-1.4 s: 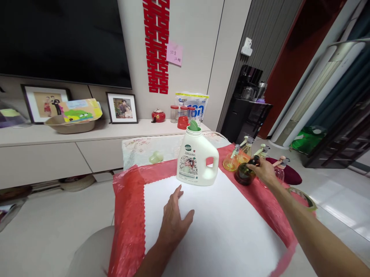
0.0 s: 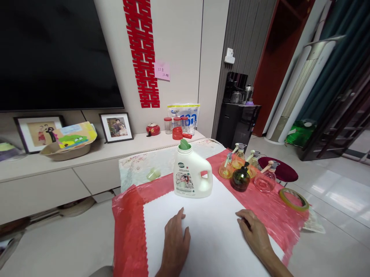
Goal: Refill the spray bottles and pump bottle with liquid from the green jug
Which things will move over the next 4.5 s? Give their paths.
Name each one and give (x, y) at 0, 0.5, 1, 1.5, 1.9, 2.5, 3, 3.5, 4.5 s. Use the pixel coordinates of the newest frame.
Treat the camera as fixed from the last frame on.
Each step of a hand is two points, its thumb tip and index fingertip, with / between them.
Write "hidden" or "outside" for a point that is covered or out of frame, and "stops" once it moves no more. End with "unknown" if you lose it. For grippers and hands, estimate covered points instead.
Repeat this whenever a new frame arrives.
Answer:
left hand: (183, 228)/(183, 211) (183, 235)/(183, 209) (171, 268)/(178, 239) (174, 272)/(179, 238) (185, 263)/(174, 233) (187, 264)/(187, 237) (153, 244)/(155, 223) (131, 214)/(120, 220) (152, 229)/(146, 213)
right hand: (238, 217)/(238, 215) (240, 219)/(237, 215) (240, 225)/(238, 217) (223, 242)/(220, 220) (212, 257)/(217, 226) (214, 256)/(219, 230) (236, 230)/(232, 214) (252, 211)/(251, 200) (255, 224)/(251, 207)

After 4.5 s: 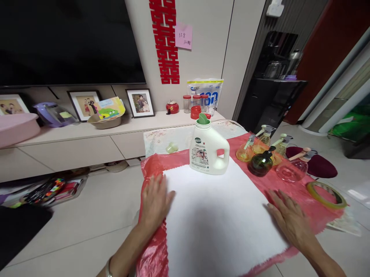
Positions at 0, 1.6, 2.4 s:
dark green round bottle: (260, 165) hidden (223, 191)
black pump head with tube: (270, 151) hidden (231, 177)
left hand: (169, 191)/(164, 177) (216, 202)/(222, 188) (228, 210)/(215, 178)

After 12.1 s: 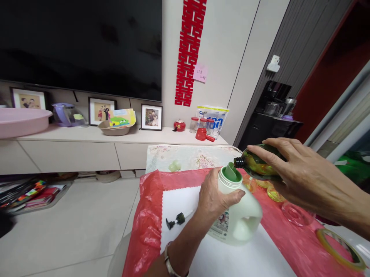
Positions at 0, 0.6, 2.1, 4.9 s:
dark green round bottle: (262, 162) (264, 160) (259, 157) outside
black pump head with tube: (177, 219) (177, 219) (177, 219) (152, 229)
pale green detergent jug: (234, 211) (234, 210) (234, 211) (231, 204)
left hand: (241, 192)/(228, 173) (242, 192)/(229, 172) (242, 191)/(228, 173) (144, 228)/(153, 225)
right hand: (273, 169)/(250, 148) (282, 162)/(254, 148) (274, 159)/(247, 154) outside/(233, 244)

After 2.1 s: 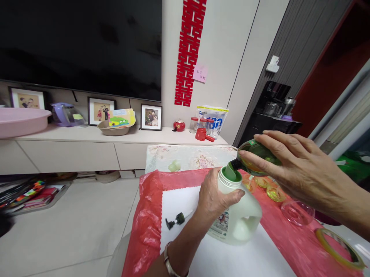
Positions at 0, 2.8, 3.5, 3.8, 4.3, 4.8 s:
dark green round bottle: (258, 157) outside (221, 269) (219, 270) (215, 275) (212, 276)
black pump head with tube: (177, 219) (152, 230) (157, 242) (176, 251) (187, 253) (182, 248)
pale green detergent jug: (234, 211) (230, 204) stops
left hand: (241, 191)/(228, 173) (144, 228)/(153, 225) (148, 238)/(158, 237) (166, 245)/(177, 243) (185, 244)/(176, 233) (192, 249)/(172, 225)
right hand: (274, 159)/(247, 154) outside/(233, 244) outside/(223, 243) outside/(217, 245) outside/(215, 249) outside/(212, 249)

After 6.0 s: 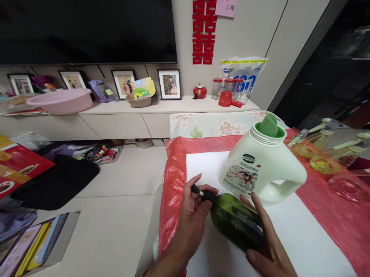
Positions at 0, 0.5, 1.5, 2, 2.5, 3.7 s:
left hand: (211, 199)/(200, 178) (209, 198)/(200, 177) (211, 204)/(202, 179) (209, 200)/(200, 178) (208, 199)/(198, 177) (209, 213)/(198, 178)
right hand: (249, 238)/(252, 199) (263, 230)/(252, 198) (272, 229)/(250, 198) (258, 230)/(249, 200) (261, 242)/(236, 211) unknown

